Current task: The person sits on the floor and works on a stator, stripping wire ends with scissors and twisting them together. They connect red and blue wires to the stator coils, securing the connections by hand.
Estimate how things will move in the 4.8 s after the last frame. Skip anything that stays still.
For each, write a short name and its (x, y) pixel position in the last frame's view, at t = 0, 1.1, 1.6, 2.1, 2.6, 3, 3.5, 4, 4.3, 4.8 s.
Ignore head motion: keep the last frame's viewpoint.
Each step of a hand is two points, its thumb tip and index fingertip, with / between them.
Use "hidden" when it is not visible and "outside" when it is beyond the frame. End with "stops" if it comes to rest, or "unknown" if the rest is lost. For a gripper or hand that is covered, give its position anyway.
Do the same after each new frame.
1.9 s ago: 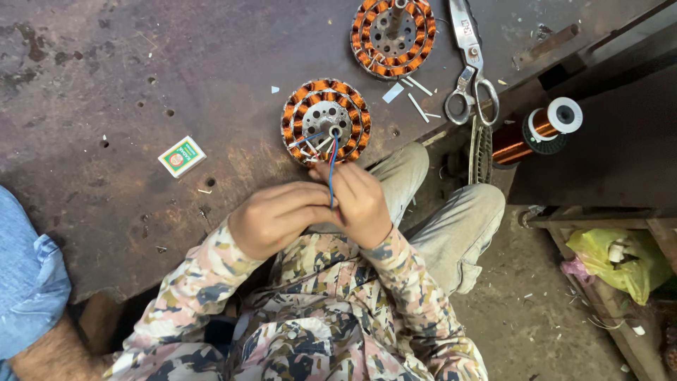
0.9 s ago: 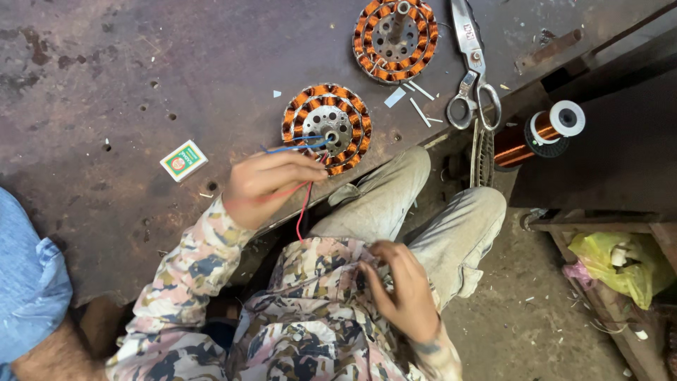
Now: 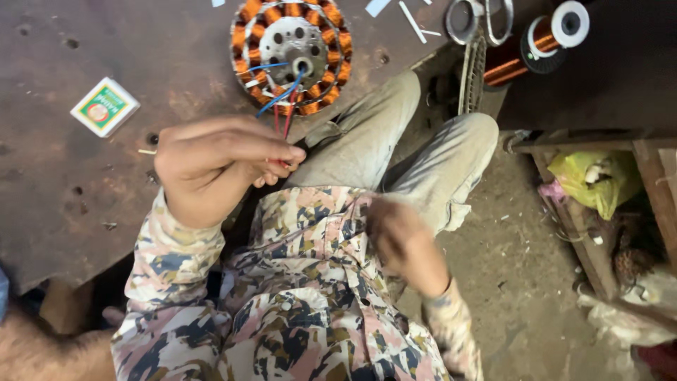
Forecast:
large metal scissors: (477, 4) (385, 189) (382, 174) (378, 176) (368, 165) (372, 160) (387, 159) (386, 151) (397, 171) (390, 165)
pair of red wires: (284, 127) (303, 113) (336, 149) (324, 136) (305, 109) (316, 123) (315, 116) (313, 110) (319, 112) (338, 131)
left hand: (270, 147)/(284, 143) (310, 142)/(319, 138) (312, 155)/(321, 141) (301, 152)/(318, 147) (302, 133)/(310, 120) (300, 148)/(315, 131) (323, 146)/(328, 140) (309, 140)/(319, 121) (322, 147)/(319, 120) (318, 145)/(327, 130)
right hand: (384, 229)/(377, 207) (363, 213)/(398, 184) (347, 191)/(392, 160) (387, 184)/(403, 182) (351, 188)/(370, 171) (363, 171)/(391, 150) (401, 182)/(415, 171) (370, 168)/(401, 147) (381, 177)/(419, 156) (376, 173)/(417, 153)

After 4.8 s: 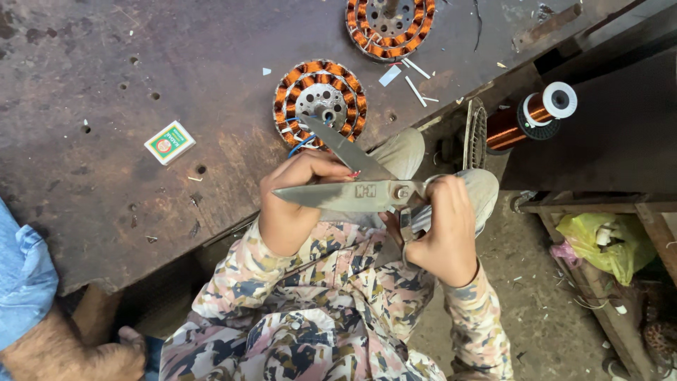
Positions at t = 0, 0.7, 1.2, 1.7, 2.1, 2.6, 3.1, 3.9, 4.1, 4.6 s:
large metal scissors: (396, 193) (401, 169) (461, 67) (456, 67) (444, 155) (403, 198) (398, 196) (390, 193) (384, 187) (396, 192)
pair of red wires: (352, 174) (326, 153) (333, 147) (337, 151) (342, 150) (350, 148) (358, 146) (345, 140) (345, 140) (338, 139)
left hand: (334, 185)/(343, 172) (339, 182)/(341, 174) (334, 169)/(338, 157) (334, 167)/(336, 157) (334, 163)/(343, 156) (345, 163)/(347, 153) (343, 150)/(348, 135) (352, 164)/(354, 151) (348, 165)/(351, 151) (354, 175)/(357, 158)
right hand: (385, 215)/(423, 197) (422, 206)/(435, 201) (453, 86)/(461, 97) (446, 103)/(460, 108) (405, 192)/(422, 194) (382, 219)/(421, 212) (375, 228)/(405, 224) (363, 214)/(397, 206) (359, 212)/(394, 207) (392, 220)/(408, 214)

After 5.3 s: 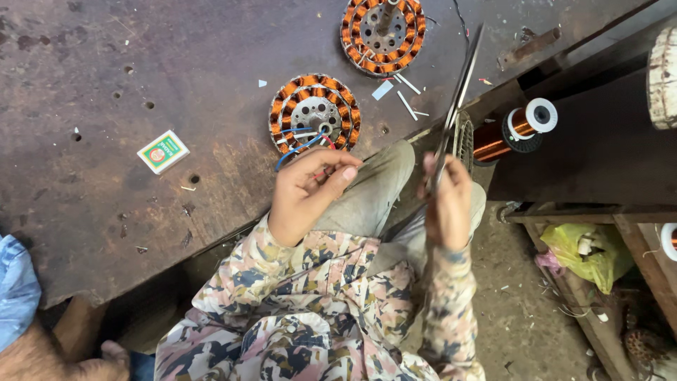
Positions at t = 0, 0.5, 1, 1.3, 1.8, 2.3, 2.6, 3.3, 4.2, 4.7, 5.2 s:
large metal scissors: (451, 122) (446, 74) (449, 159) (396, 223) (379, 222) (458, 110) (453, 74) (452, 64) stops
pair of red wires: (331, 148) (333, 157) (335, 156) (335, 161) (333, 160) (335, 165) (334, 163) (322, 161) (330, 158) stops
left hand: (350, 175)/(355, 165) (354, 176)/(353, 169) (357, 187)/(355, 179) (356, 194)/(354, 186) (349, 193)/(344, 185) (345, 191)/(348, 166) (333, 175)/(347, 167) (310, 167)/(311, 151) (323, 170)/(319, 140) (324, 170)/(315, 136) (324, 175)/(328, 147)
right hand: (430, 165)/(427, 166) (423, 115)/(442, 98) (432, 194)/(424, 205) (370, 266)/(400, 233) (352, 257)/(393, 240) (435, 161)/(433, 158) (443, 104)/(451, 108) (322, 171)/(325, 158) (337, 171)/(340, 165) (337, 172)/(338, 164) (328, 178)/(332, 170)

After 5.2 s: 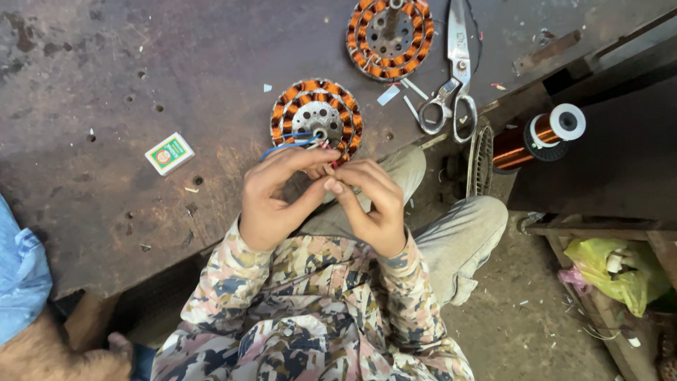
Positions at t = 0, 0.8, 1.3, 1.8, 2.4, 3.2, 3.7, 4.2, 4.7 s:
pair of red wires: (333, 163) (327, 161) (331, 156) (317, 161) (314, 159) stops
left hand: (327, 180)/(331, 152) (320, 201)/(330, 183) (311, 187)/(309, 185) (297, 194)/(299, 186) (290, 197)/(288, 175) (291, 199)/(289, 186) (288, 198)/(291, 187) (289, 200)/(296, 184) (289, 191)/(286, 184)
right hand: (333, 183)/(336, 175) (332, 194)/(332, 188) (327, 193)/(325, 183) (314, 195)/(314, 193) (312, 191)/(312, 191) (311, 196)/(311, 197) (313, 191)/(314, 192) stops

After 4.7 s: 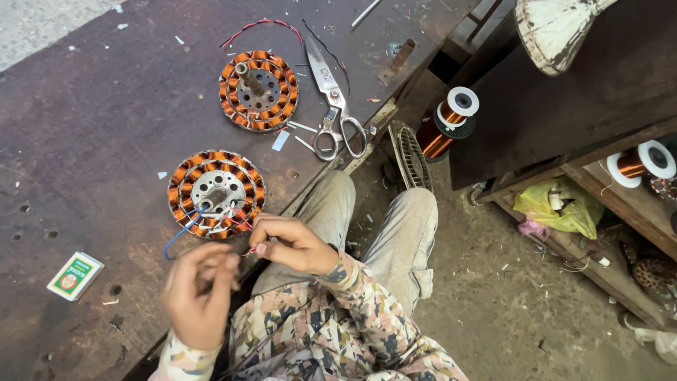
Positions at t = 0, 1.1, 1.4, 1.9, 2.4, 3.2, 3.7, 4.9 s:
pair of red wires: (244, 222) (246, 223) (248, 219) (246, 219) (248, 218) (275, 218) (269, 218) (241, 230)
blue wire: (180, 233) (180, 233) (180, 233) (180, 233) (180, 233) (180, 233) (181, 237) (208, 251)
left hand: (234, 259)/(229, 254) (230, 272)/(240, 247) (240, 261)/(236, 259) (239, 261)/(232, 250) (248, 259)/(240, 247) (265, 250)/(271, 254) (211, 228)/(200, 219) (234, 237)/(232, 219)
right hand: (260, 248)/(263, 251) (256, 252)/(255, 250) (254, 256)/(252, 251) (257, 252)/(254, 250) (262, 250)/(259, 247) (284, 252)/(280, 242) (270, 235)/(272, 226) (255, 233)/(244, 223)

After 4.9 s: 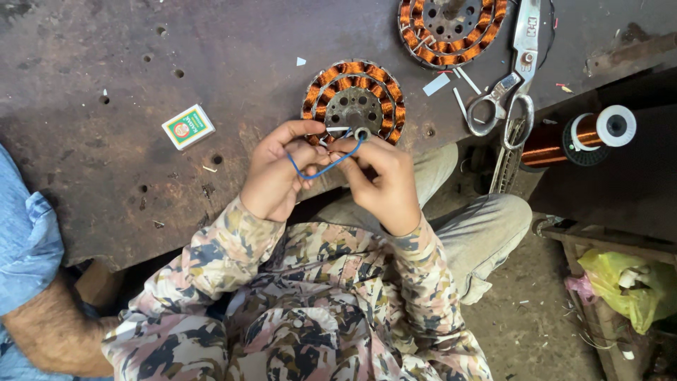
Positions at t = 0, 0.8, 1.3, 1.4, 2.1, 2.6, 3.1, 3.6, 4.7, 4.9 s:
pair of red wires: (326, 148) (331, 155) hidden hidden hidden (336, 120) (334, 120) (332, 119) (334, 146) (335, 145)
blue wire: (320, 171) (356, 167) (335, 160) (328, 155) (329, 145) (322, 143) (320, 142) (320, 142) (356, 176) (383, 157)
left hand: (315, 150)/(320, 131) (324, 160)/(327, 154) (303, 156)/(305, 155) (301, 153)/(304, 156) (301, 156)/(308, 140) (296, 149)/(298, 135) (291, 154)/(293, 135) (295, 146)/(299, 145) (315, 148)/(310, 142) (309, 133)/(308, 127)
right hand: (339, 158)/(335, 145) (335, 156)/(336, 148) (323, 153)/(321, 144) (320, 152)/(317, 143) (319, 144)/(317, 137) (317, 143)/(314, 136) (316, 145)/(313, 137) (317, 145)/(313, 137) (366, 155)/(357, 124) (362, 129)/(353, 108)

